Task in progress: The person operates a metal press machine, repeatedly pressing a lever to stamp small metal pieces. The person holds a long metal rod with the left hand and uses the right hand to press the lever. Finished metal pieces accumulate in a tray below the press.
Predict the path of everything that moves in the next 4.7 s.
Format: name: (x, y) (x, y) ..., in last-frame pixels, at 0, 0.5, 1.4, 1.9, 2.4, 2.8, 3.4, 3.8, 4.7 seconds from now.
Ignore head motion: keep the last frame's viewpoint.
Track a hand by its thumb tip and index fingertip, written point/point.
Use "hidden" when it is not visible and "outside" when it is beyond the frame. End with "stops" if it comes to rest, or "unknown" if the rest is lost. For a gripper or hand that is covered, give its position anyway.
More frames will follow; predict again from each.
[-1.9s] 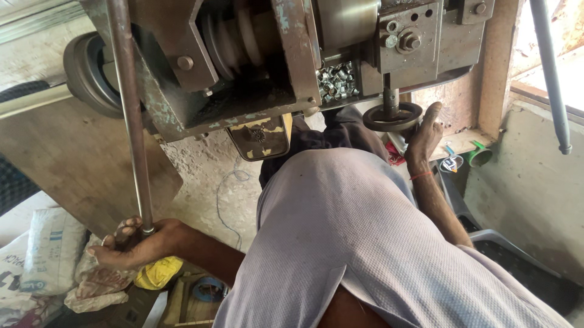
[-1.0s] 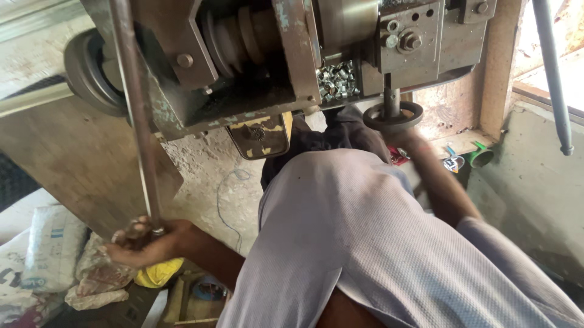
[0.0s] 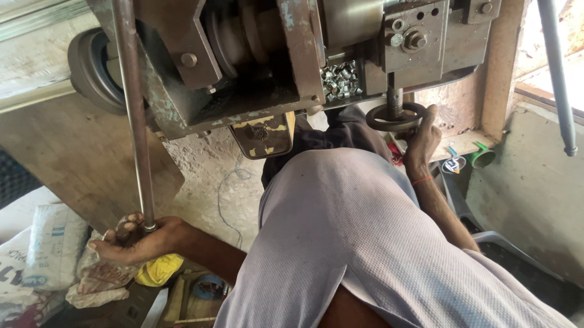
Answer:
left hand: (96, 252)/(100, 233) (98, 249)/(110, 233) (103, 255)/(120, 239) (93, 252)/(107, 235) (94, 251)/(108, 236) (98, 252)/(109, 236) (99, 253)/(115, 236) (93, 253)/(110, 237) (93, 252)/(107, 236)
right hand: (436, 113)/(409, 112) (429, 113)/(406, 120) (381, 123)/(374, 115) (380, 128)/(381, 124) (438, 107)/(408, 114) (405, 119)/(390, 131) (383, 135)/(375, 135) (378, 131)/(376, 124) (440, 109)/(406, 115)

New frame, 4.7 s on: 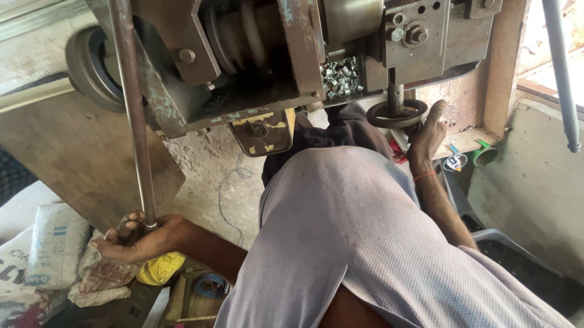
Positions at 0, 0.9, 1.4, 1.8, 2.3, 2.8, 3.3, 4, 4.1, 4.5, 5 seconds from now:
left hand: (95, 248)/(110, 232) (101, 248)/(113, 230) (94, 249)/(112, 234) (93, 249)/(111, 236) (93, 248)/(111, 235) (101, 252)/(110, 233) (108, 253)/(111, 236) (90, 250)/(109, 235) (91, 249)/(109, 236) (94, 248)/(111, 233) (100, 248)/(114, 232)
right hand: (442, 105)/(408, 112) (390, 136)/(381, 135) (376, 131)/(375, 129) (378, 126)/(377, 130) (441, 106)/(408, 113) (378, 123)/(373, 130) (377, 131)/(377, 124) (378, 123)/(378, 119) (378, 125)/(372, 129) (440, 108)/(407, 115) (403, 118)/(389, 131)

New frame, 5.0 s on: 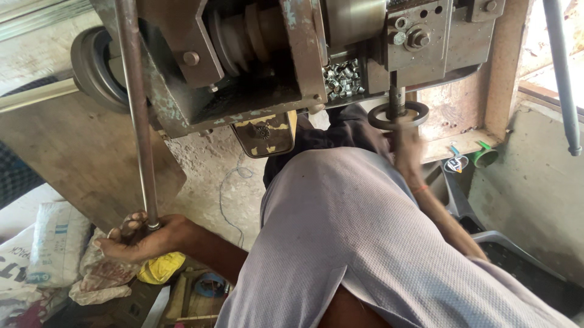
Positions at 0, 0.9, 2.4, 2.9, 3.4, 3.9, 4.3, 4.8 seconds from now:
left hand: (99, 249)/(113, 232) (99, 254)/(108, 235) (99, 254)/(103, 234) (104, 250)/(120, 234) (95, 249)/(108, 236) (95, 249)/(108, 235) (99, 250)/(109, 233) (126, 228)/(101, 238)
right hand: (403, 119)/(390, 131) (379, 129)/(379, 120) (373, 118)/(372, 121) (384, 123)/(379, 117) (399, 123)/(392, 116) (440, 113)/(410, 117) (439, 111)/(408, 118) (403, 125)/(398, 127)

